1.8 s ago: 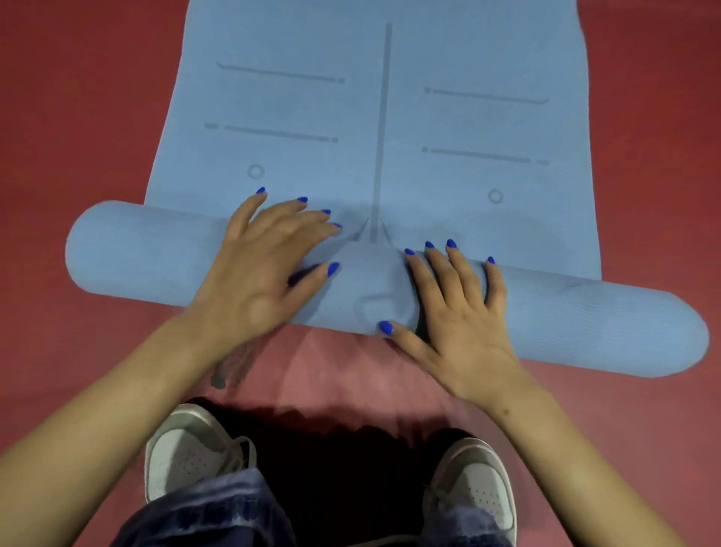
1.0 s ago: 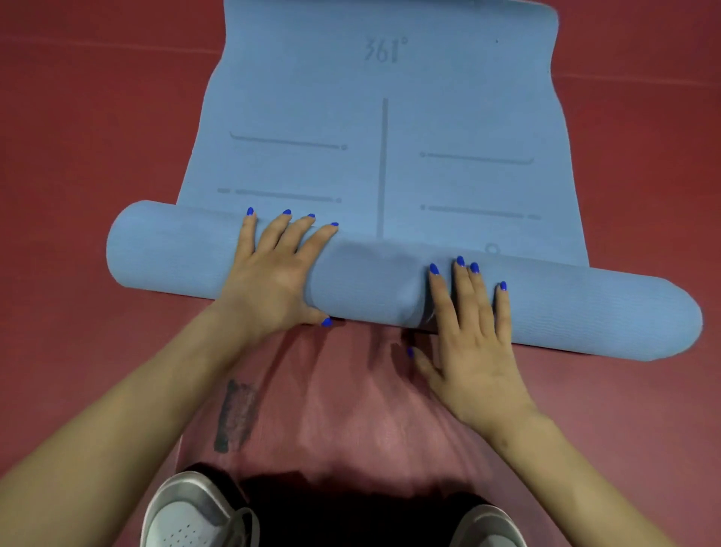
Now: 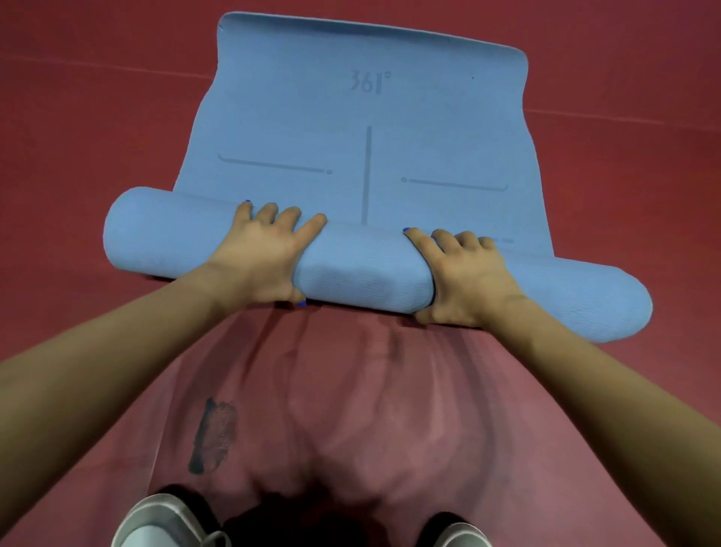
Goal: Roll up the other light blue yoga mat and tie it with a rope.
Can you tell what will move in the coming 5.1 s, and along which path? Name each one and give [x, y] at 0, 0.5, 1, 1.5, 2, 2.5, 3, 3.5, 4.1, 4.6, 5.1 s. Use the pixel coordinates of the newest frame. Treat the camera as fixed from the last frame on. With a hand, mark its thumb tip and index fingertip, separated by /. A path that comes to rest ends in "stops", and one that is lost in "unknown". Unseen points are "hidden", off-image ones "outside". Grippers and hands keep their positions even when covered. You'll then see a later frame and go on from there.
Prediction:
light blue yoga mat: [366, 242] [363, 362] [360, 419] [363, 406] [373, 365] [380, 292] [378, 256] [377, 230] [369, 283] [364, 415] [358, 454]
left hand: [299, 307]/[314, 220] [297, 456]/[296, 350] [271, 538]/[289, 410] [316, 408]/[312, 369] [361, 326]/[352, 303] [354, 370]/[342, 271] [349, 319]/[366, 211] [337, 277]/[359, 183] [325, 338]/[337, 253] [311, 483]/[334, 381] [299, 538]/[323, 409]
right hand: [414, 318]/[410, 230] [436, 463]/[425, 359] outside/[422, 419] [429, 516]/[444, 401] [404, 406]/[430, 349] [427, 237]/[448, 204] [395, 341]/[417, 248] [394, 297]/[405, 172] [396, 345]/[405, 260] [412, 511]/[414, 386] outside/[397, 411]

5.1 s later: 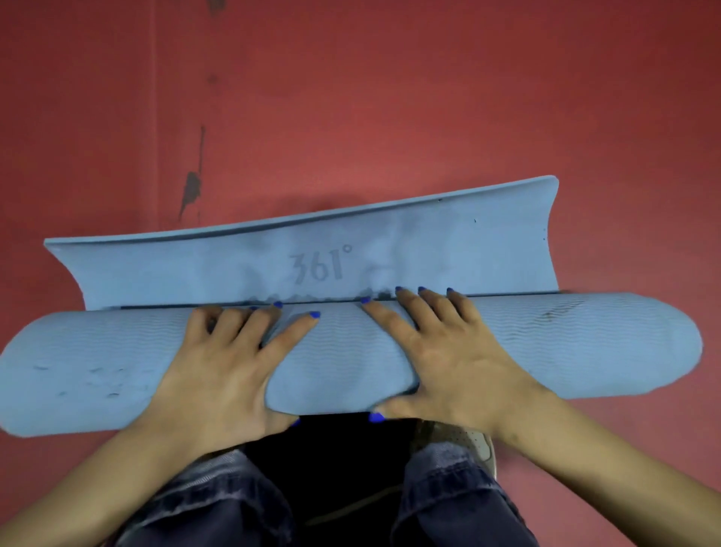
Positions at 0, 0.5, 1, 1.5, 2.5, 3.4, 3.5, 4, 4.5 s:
light blue yoga mat: [338, 344] [348, 331] [343, 308] [343, 323] [346, 363] [367, 339] [364, 347] [155, 212] hidden
left hand: [296, 418]/[300, 312] [305, 409]/[301, 295] [307, 343]/[282, 189] [306, 366]/[286, 270] [214, 378]/[242, 408] [261, 320]/[291, 334] [264, 330]/[289, 340] unknown
right hand: [369, 410]/[372, 303] [393, 232]/[395, 173] [391, 253]/[408, 255] [412, 310]/[411, 313] [298, 383]/[273, 281] [274, 410]/[268, 280] [242, 379]/[269, 280] unknown

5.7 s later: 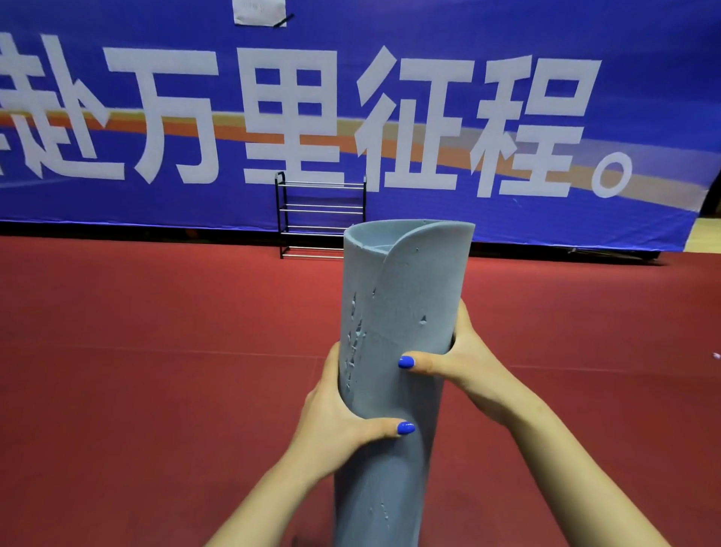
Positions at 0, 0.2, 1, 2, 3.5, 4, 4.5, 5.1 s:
light blue yoga mat: [391, 395] [412, 383] [432, 374] [437, 339] hidden hidden [405, 355] [390, 434]
left hand: [415, 435]/[365, 335] [430, 445]/[384, 325] [442, 460]/[388, 333] [446, 437]/[364, 287] unknown
right hand: [398, 372]/[416, 284] [420, 380]/[451, 272] [429, 410]/[455, 305] [443, 360]/[461, 257] unknown

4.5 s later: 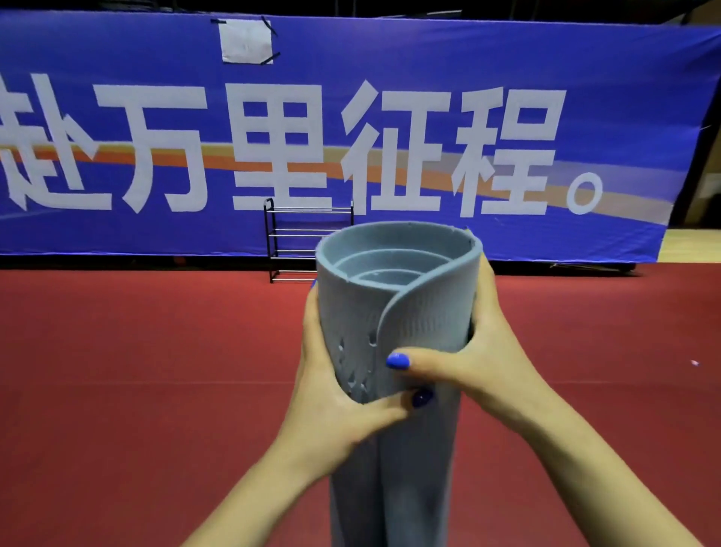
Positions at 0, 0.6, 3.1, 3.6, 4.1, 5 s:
light blue yoga mat: [394, 389] [385, 461] hidden hidden hidden [460, 453]
left hand: [427, 410]/[340, 280] [417, 396]/[329, 325] unknown
right hand: [397, 381]/[432, 238] [419, 429]/[395, 430] unknown

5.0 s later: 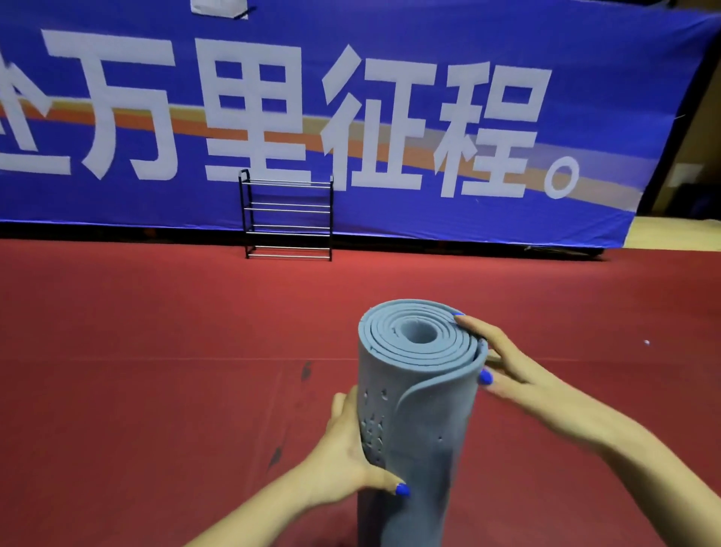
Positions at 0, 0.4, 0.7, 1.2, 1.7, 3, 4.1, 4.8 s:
light blue yoga mat: [411, 426] [422, 412] [424, 414] [433, 429] [421, 426] [425, 455] [439, 458] outside
right hand: [475, 381]/[446, 311] [422, 339]/[387, 299] [421, 341]/[381, 283] [417, 336]/[381, 302] [390, 313]/[367, 287] [433, 330]/[414, 290] [454, 334]/[449, 286] outside

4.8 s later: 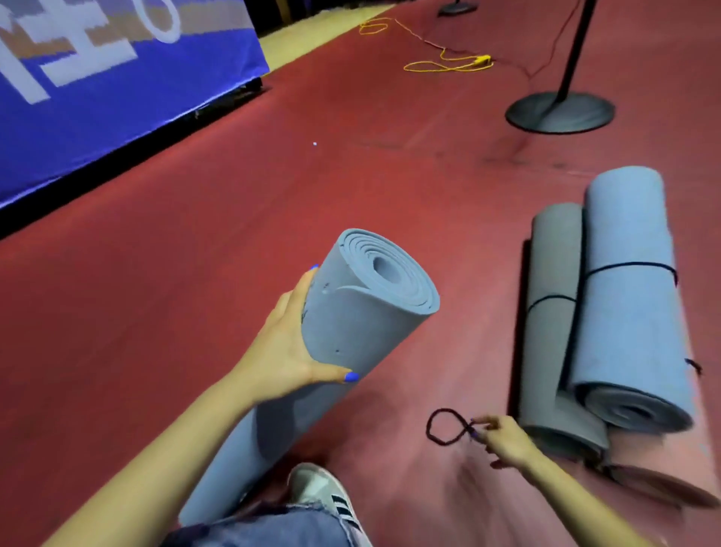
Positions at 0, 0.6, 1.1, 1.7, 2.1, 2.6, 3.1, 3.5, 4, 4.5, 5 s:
light blue yoga mat: [315, 367] [317, 346] [112, 389] outside outside outside outside outside outside outside outside
black rope loop: [464, 427] [468, 428] [309, 352] outside outside outside outside outside outside outside outside
left hand: [357, 381]/[323, 262] [346, 366]/[311, 253] [137, 392]/[56, 298] outside outside outside outside outside outside outside outside
right hand: [477, 442]/[473, 430] [461, 436]/[455, 427] [315, 343]/[317, 347] outside outside outside outside [25, 376]/[41, 368] [39, 438]/[94, 432] outside/[63, 436] outside/[70, 447]

